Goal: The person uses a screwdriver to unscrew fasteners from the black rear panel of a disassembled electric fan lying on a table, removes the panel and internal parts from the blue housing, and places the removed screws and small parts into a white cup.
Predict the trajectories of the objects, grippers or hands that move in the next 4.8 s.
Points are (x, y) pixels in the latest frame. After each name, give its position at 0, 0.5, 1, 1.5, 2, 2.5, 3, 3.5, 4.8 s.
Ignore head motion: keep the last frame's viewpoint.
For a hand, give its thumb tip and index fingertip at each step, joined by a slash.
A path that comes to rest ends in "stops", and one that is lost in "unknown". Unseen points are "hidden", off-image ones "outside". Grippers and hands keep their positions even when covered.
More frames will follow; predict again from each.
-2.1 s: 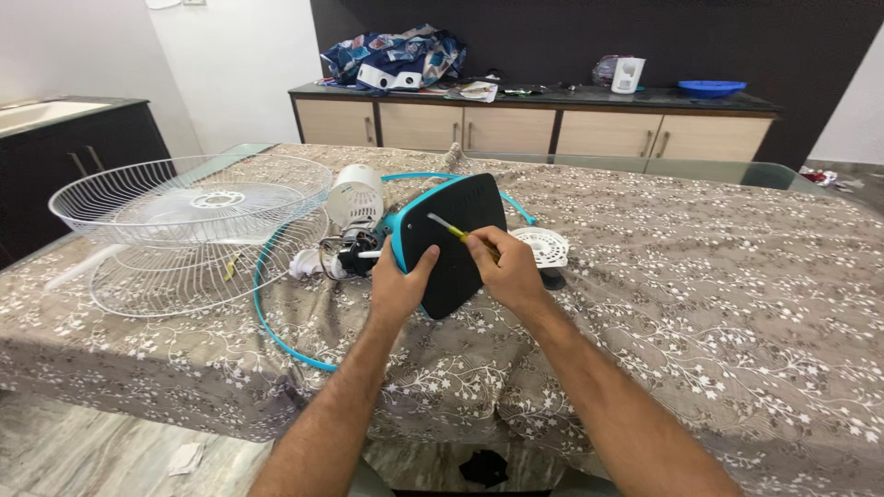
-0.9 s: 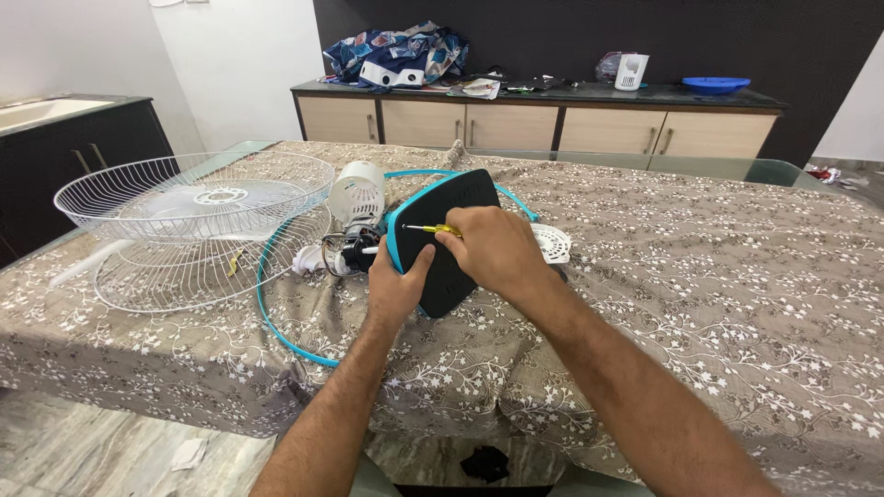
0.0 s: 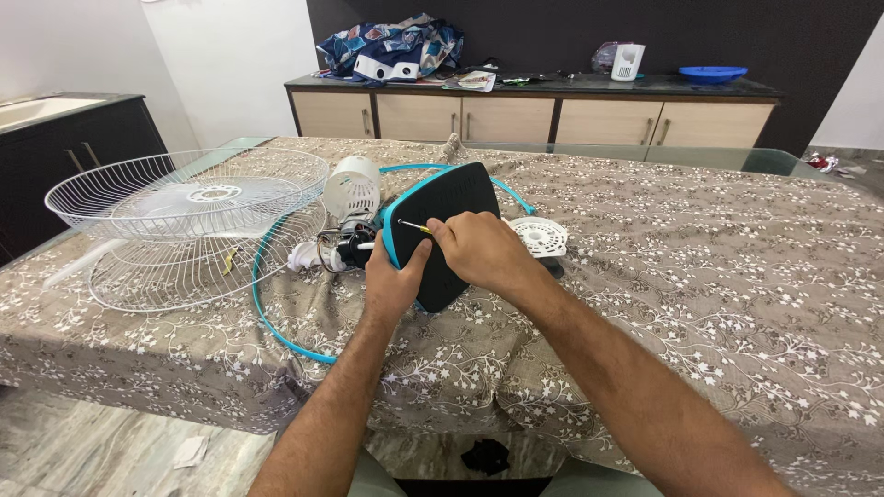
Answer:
yellow-handled screwdriver: (424, 229) (429, 226) (431, 225) (443, 215) (404, 212) (406, 219) (394, 219) stops
right hand: (432, 227)/(452, 254) (424, 230)/(449, 227) (427, 236)/(448, 230) (425, 225)/(443, 223) (402, 224)/(414, 218) stops

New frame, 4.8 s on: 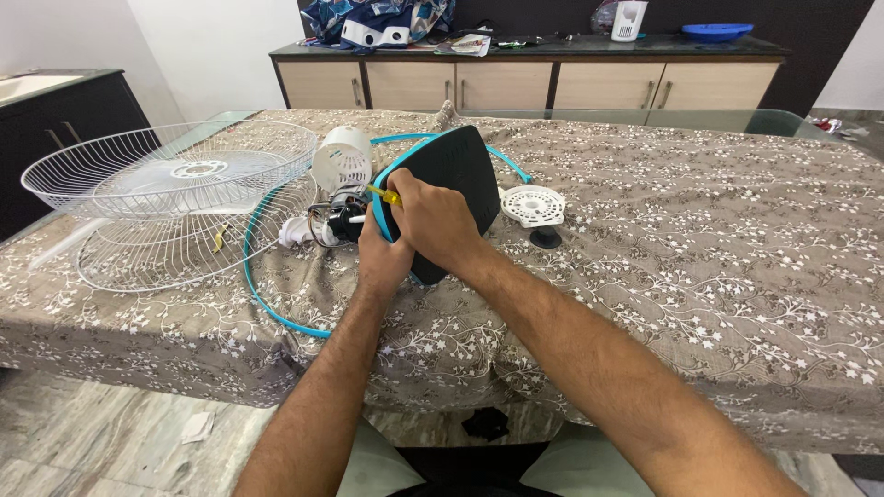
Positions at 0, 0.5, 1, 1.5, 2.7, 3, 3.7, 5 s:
yellow-handled screwdriver: (385, 195) (387, 198) (385, 193) (386, 195) (391, 200) (490, 181) (534, 213) (494, 209)
black fan base panel: (439, 202) (440, 202) (440, 205) (438, 203) (440, 205) (433, 205) (411, 212) (411, 222)
blue fan base housing: (378, 208) (378, 211) (378, 210) (376, 210) (378, 212) (374, 208) (369, 151) (361, 167)
left hand: (415, 221)/(396, 202) (416, 220)/(398, 204) (416, 222)/(395, 200) (414, 222)/(392, 202) (416, 224)/(392, 200) (418, 218)/(395, 205) (371, 217)/(356, 196) (325, 213)/(358, 208)
right hand: (390, 199)/(399, 189) (393, 204)/(401, 193) (390, 198)/(397, 187) (388, 201)/(399, 190) (390, 206)/(400, 196) (483, 189)/(488, 187) (521, 212)/(522, 216) (483, 212)/(496, 216)

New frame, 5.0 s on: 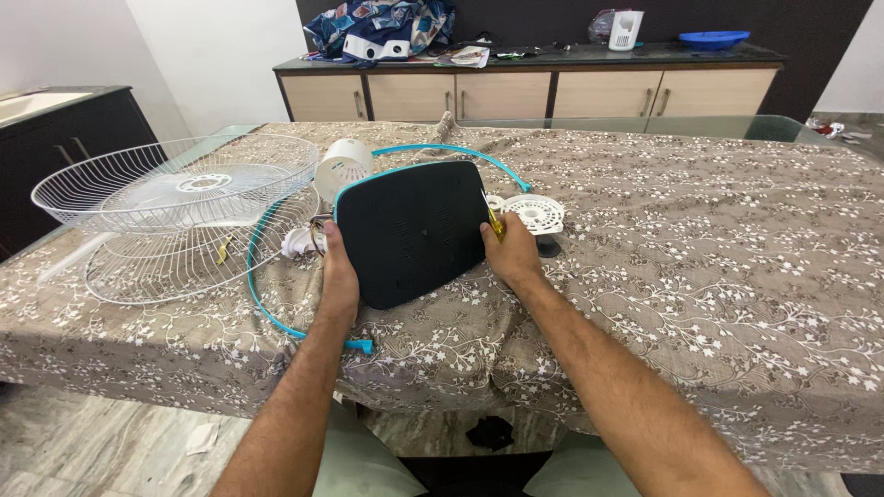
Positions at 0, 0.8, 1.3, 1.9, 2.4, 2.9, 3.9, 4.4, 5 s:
yellow-handled screwdriver: (493, 220) (511, 218) (602, 204) (560, 221) (505, 206) (445, 262) (443, 269) (430, 269) (432, 266)
black fan base panel: (412, 233) (418, 235) (523, 153) (556, 205) stops
blue fan base housing: (362, 179) (362, 180) (412, 232) (417, 231) (435, 219) (428, 212) stops
left hand: (326, 225)/(359, 220) (326, 223)/(356, 220) (326, 225)/(353, 218) (370, 229)/(374, 235) (414, 237)/(400, 223) (405, 247)/(396, 234) (406, 249)/(401, 247) stops
right hand: (483, 222)/(496, 225) (498, 208)/(499, 232) (595, 192)/(576, 201) (548, 211)/(551, 238) (499, 210)/(499, 196) (439, 268)/(441, 266) (446, 273)/(453, 281) (436, 264)/(442, 300) (430, 275)/(451, 279)

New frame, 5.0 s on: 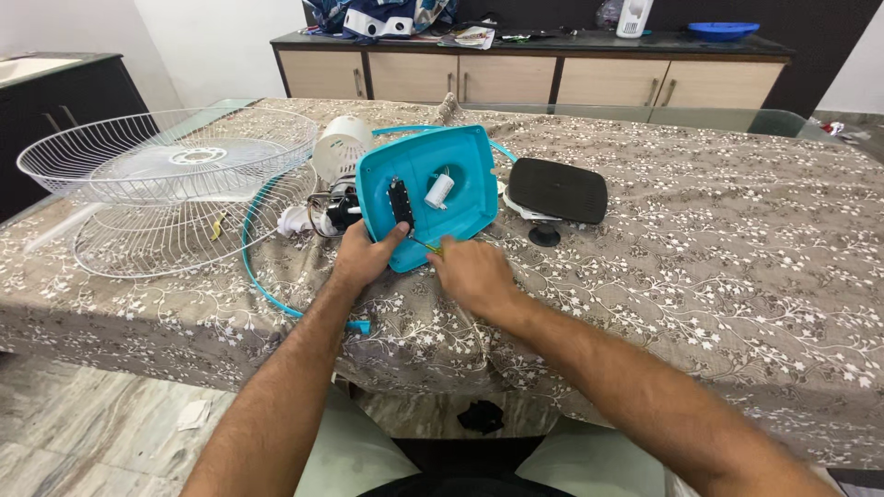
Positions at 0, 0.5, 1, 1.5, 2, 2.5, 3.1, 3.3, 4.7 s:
yellow-handled screwdriver: (432, 248) (425, 247) (427, 245) (426, 245) (427, 245) (426, 244) (421, 245) (417, 240) (433, 244)
left hand: (404, 228)/(397, 228) (405, 228)/(397, 230) (405, 229)/(398, 229) (406, 229)/(399, 230) (407, 228)/(400, 228) (408, 228)/(399, 229) (408, 229)/(399, 229) (406, 229)/(401, 229) (415, 244)/(420, 233)
right hand: (430, 258)/(451, 262) (439, 259)/(445, 255) (430, 249)/(444, 261) (430, 248)/(445, 270) (428, 244)/(445, 268) (430, 248)/(427, 264) (428, 250)/(422, 258) (434, 262)/(433, 252) (423, 243)/(442, 217)

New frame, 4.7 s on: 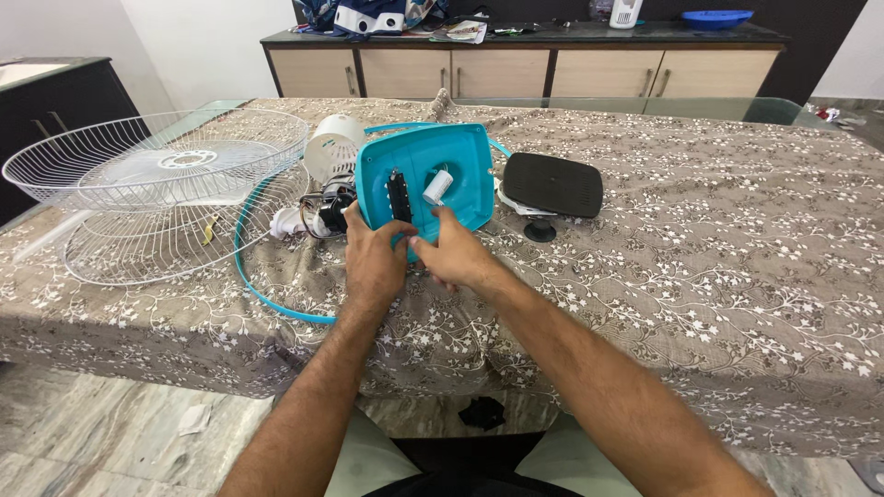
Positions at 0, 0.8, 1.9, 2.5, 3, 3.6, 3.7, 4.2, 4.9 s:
yellow-handled screwdriver: (427, 243) (447, 245) (443, 254) (449, 254) (448, 256) (447, 256) (447, 256) (437, 251) (434, 248)
left hand: (408, 243)/(413, 232) (399, 215)/(352, 182) (405, 223)/(380, 219) stops
right hand: (416, 242)/(436, 215) (458, 250)/(458, 263) (444, 265)/(449, 252) (452, 265)/(454, 251) (450, 260)/(453, 254) (451, 258)/(451, 269) (451, 259)/(452, 267) (444, 255)/(454, 270) (434, 252)/(450, 255)

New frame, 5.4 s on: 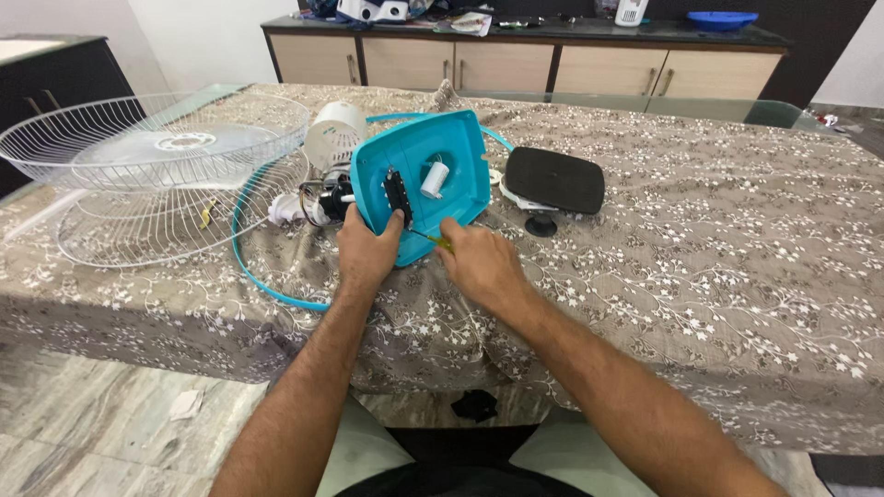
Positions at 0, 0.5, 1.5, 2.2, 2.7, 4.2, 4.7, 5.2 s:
yellow-handled screwdriver: (438, 242) (430, 238) (444, 242) (407, 228) (414, 224) (430, 191) (416, 188) (404, 183)
left hand: (399, 212)/(375, 210) (398, 214)/(375, 210) (397, 215)/(373, 215) (398, 216)/(374, 216) (397, 214)/(374, 216) (388, 191)/(372, 133) stops
right hand: (434, 248)/(449, 237) (434, 240)/(456, 252) (440, 250)/(453, 237) (408, 237)/(418, 228) (410, 229)/(420, 222) (418, 191)/(422, 195) (418, 180)/(422, 214) (413, 195)/(431, 193)

